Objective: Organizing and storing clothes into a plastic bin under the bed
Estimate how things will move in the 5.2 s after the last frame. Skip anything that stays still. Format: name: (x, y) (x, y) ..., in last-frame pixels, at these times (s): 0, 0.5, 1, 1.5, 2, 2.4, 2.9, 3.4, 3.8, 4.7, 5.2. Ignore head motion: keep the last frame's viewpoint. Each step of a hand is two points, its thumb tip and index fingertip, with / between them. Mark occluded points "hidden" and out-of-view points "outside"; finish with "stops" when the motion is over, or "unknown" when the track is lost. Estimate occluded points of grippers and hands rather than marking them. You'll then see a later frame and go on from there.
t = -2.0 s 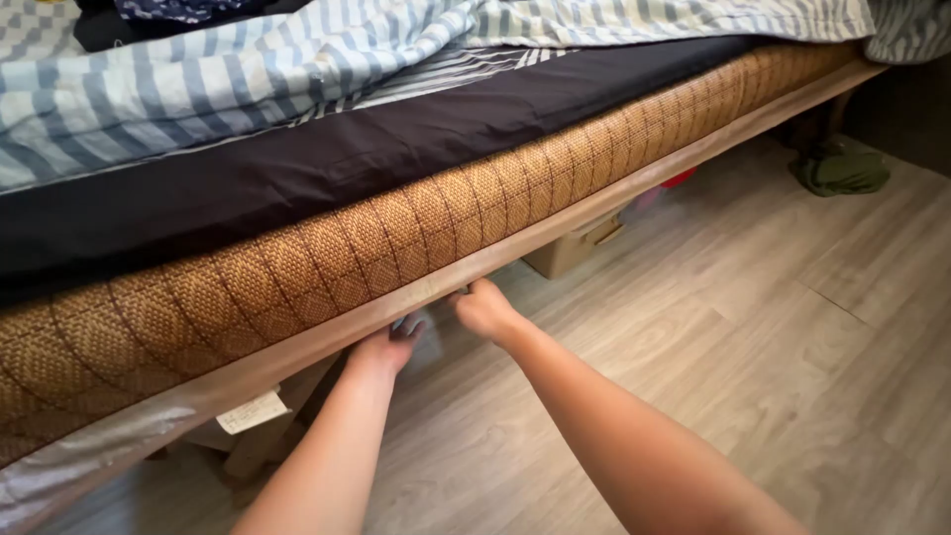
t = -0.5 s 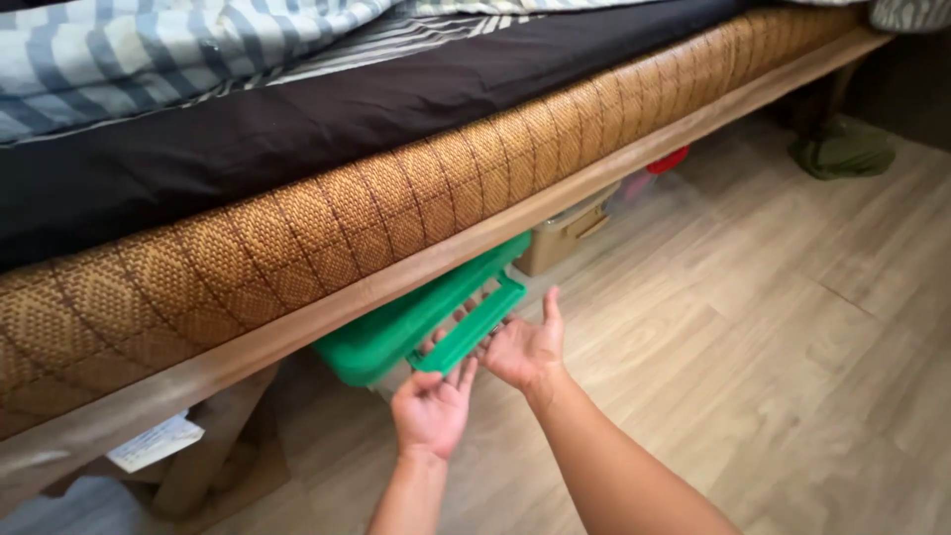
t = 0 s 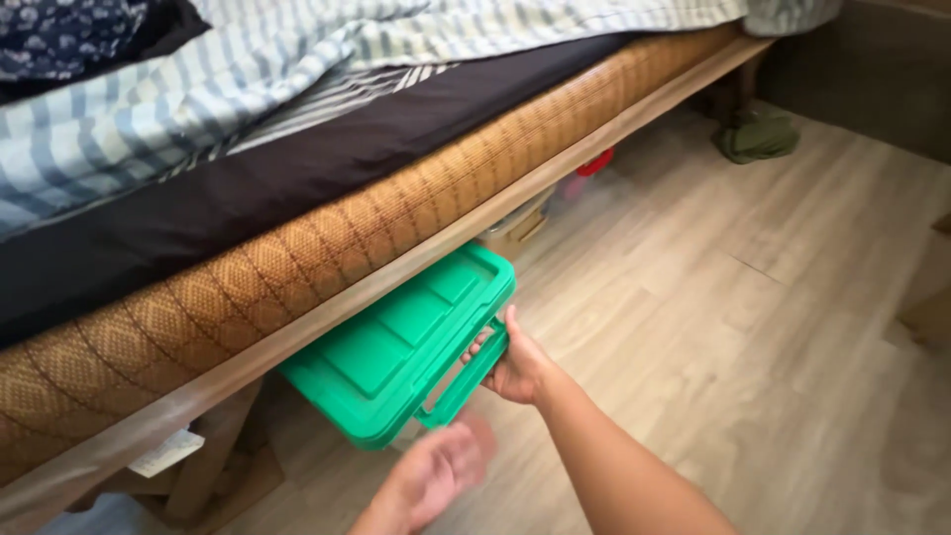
clear plastic storage bin with green latches: (423, 372) (430, 383) (459, 403) (468, 396) (560, 429) (577, 435) (625, 482) outside hidden outside outside
green plastic bin lid: (398, 342) (412, 347) (457, 366) (479, 379) (565, 408) (584, 410) (621, 442) outside hidden outside outside
left hand: (459, 430)/(470, 429) (497, 416)/(466, 357) (507, 433)/(471, 362) (567, 455)/(515, 382) (491, 375)/(449, 324) (453, 343)/(426, 339) (428, 374)/(387, 401) (43, 446)/(114, 280) unknown
right hand: (512, 304)/(485, 338) (550, 351)/(518, 380) (657, 375)/(633, 417) (637, 398)/(683, 416) (742, 422)/(791, 422) (757, 436)/(801, 466) (899, 444)/(949, 501) outside unknown

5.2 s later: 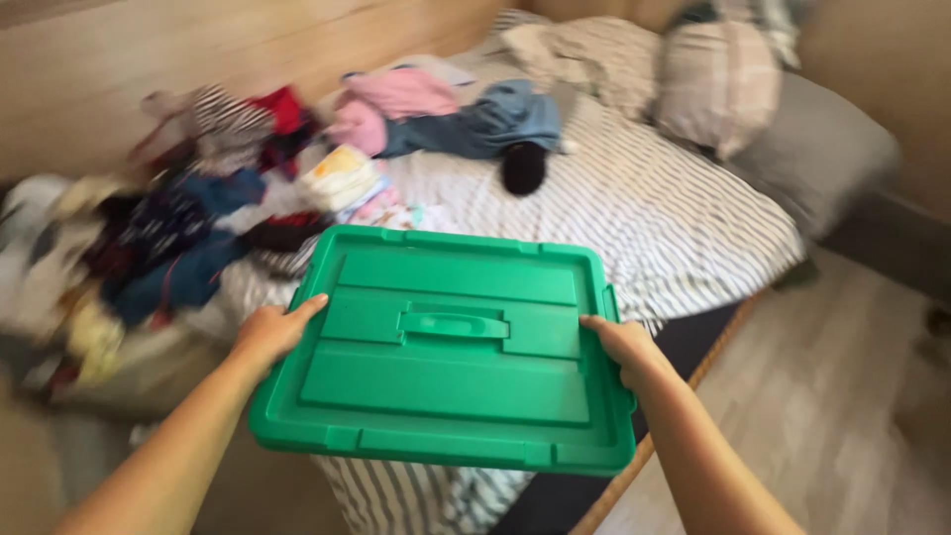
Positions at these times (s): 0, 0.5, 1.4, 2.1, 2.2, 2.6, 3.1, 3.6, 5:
clear plastic storage bin with green latches: (450, 357) (422, 301) (431, 375) (441, 369) (441, 368) (439, 370) (428, 371) (414, 381) (425, 382)
green plastic bin lid: (452, 336) (439, 288) (442, 366) (446, 363) (446, 361) (448, 363) (437, 365) (423, 376) (433, 372)
left hand: (325, 297)/(289, 324) (353, 214)/(326, 227) (388, 287)/(373, 283) (388, 278)/(369, 277) (388, 277)/(369, 276) (391, 279)/(371, 271) (384, 284)/(367, 278) (376, 294)/(359, 287) (376, 303)/(367, 301)
right hand: (569, 318)/(604, 336) (548, 320)/(597, 355) (549, 416)/(557, 455) (559, 410)/(569, 440) (558, 409)/(567, 440) (560, 406)/(576, 435) (551, 407)/(568, 436) (557, 425)/(570, 412) (416, 371)/(460, 369)

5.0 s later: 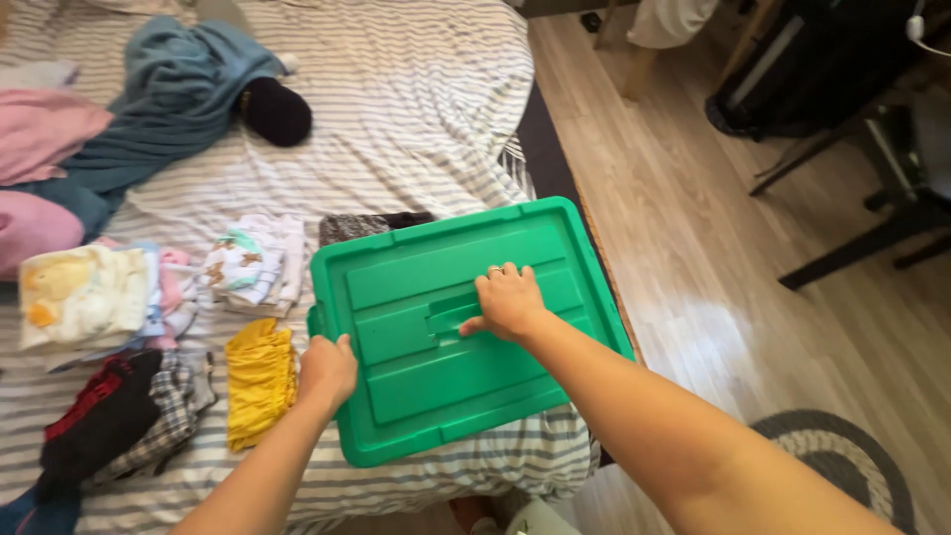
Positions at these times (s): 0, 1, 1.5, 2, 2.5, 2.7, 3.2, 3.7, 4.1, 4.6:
green plastic bin lid: (467, 321) (378, 210) (305, 172) (328, 155) (357, 198) (360, 210) (363, 221) stops
left hand: (342, 340)/(325, 352) (218, 210)/(238, 225) (181, 168)/(214, 214) (233, 152)/(234, 181) (292, 217)/(272, 231) (293, 240)/(274, 249) (288, 230)/(274, 221) (152, 293)/(146, 291) (83, 340)/(79, 343) (124, 315)/(123, 309)
right hand: (462, 333)/(486, 293) (505, 178)/(512, 146) (417, 139)/(424, 152) (394, 139)/(400, 158) (386, 187)/(409, 231) (394, 202)/(410, 235) (318, 211)/(327, 218) (248, 260)/(261, 262) (181, 287)/(196, 290) (210, 290)/(235, 289)

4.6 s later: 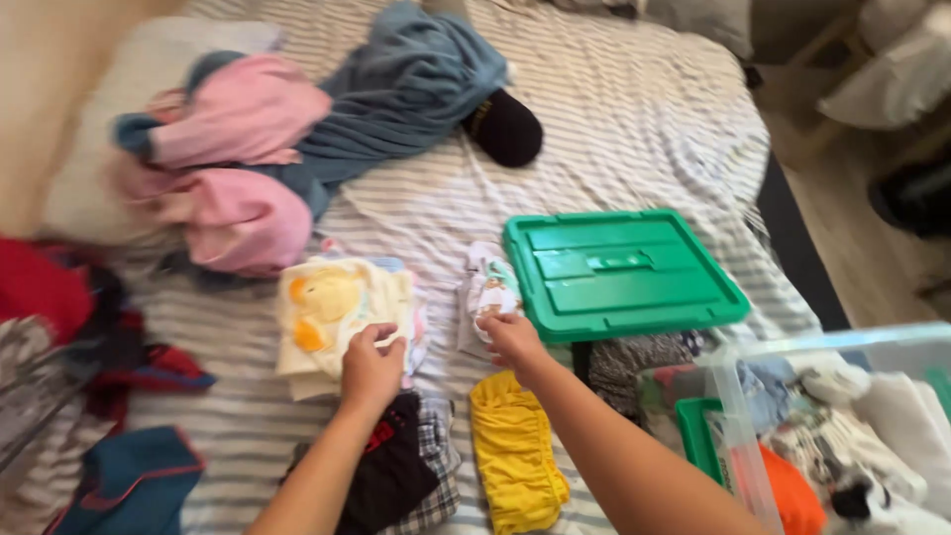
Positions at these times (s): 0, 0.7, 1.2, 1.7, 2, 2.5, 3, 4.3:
folded white bear-print baby clothes: (489, 297) (492, 288) (490, 292) (494, 303) (482, 334) (618, 298) (926, 420) (817, 472)
left hand: (404, 340)/(395, 329) (499, 306)/(459, 295) (507, 306)/(462, 314) (514, 316)/(475, 299) (493, 343)/(475, 314) (600, 305)/(600, 274) (937, 437)/(868, 389) outside/(814, 422)
right hand: (477, 322)/(486, 320) (508, 299)/(518, 298) (506, 310)/(508, 302) (518, 298)/(517, 306) (521, 298)/(531, 312) (690, 283)/(607, 284) (903, 411)/(871, 375) (784, 464)/(803, 401)

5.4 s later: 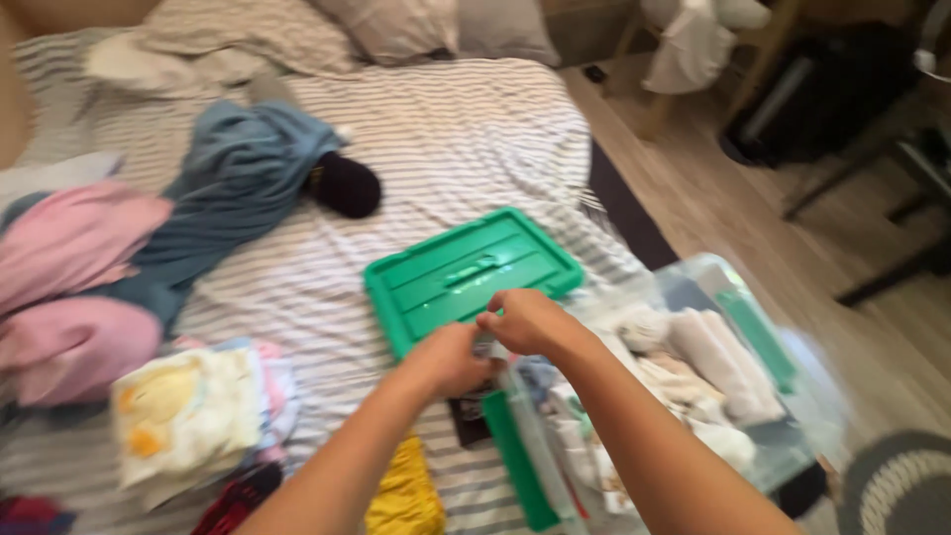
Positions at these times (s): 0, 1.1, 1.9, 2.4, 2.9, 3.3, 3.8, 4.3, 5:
folded cream baby clothes with yellow duck: (186, 421) (185, 413) (187, 411) (123, 399) (167, 253) (500, 272) (783, 352) (745, 375) (691, 361)
left hand: (499, 362)/(488, 336) (184, 427)/(185, 428) (154, 417)/(174, 418) (96, 412)/(149, 388) (132, 260)/(180, 247) (477, 280)/(484, 267) (739, 374)/(734, 352) (723, 418)/(696, 337) (719, 464)/(703, 360)
right hand: (482, 321)/(491, 317) (165, 404)/(232, 370) (218, 408)/(256, 397) (169, 379)/(212, 377) (259, 241)/(268, 266) (530, 239)/(535, 261) (798, 339)/(767, 334) (749, 337)/(735, 302) (697, 361)/(689, 332)

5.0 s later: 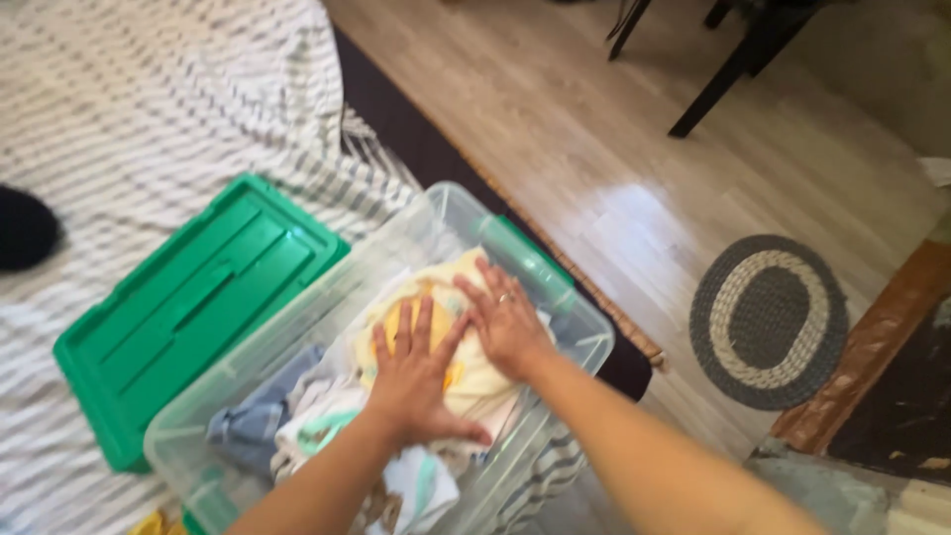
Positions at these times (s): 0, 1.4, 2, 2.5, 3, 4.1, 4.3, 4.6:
folded cream baby clothes with yellow duck: (438, 339) (490, 341) stops
folded light blue cloth: outside outside outside outside outside (455, 271) (439, 274) (409, 281)
left hand: (492, 447)/(466, 318) outside outside outside outside (437, 301)/(428, 281) (437, 323)/(420, 271) (388, 351)/(399, 266)
right hand: (470, 314)/(455, 281) outside/(7, 498) outside/(46, 526) outside outside (420, 283)/(408, 293) (449, 227)/(420, 265) (391, 248)/(447, 228)

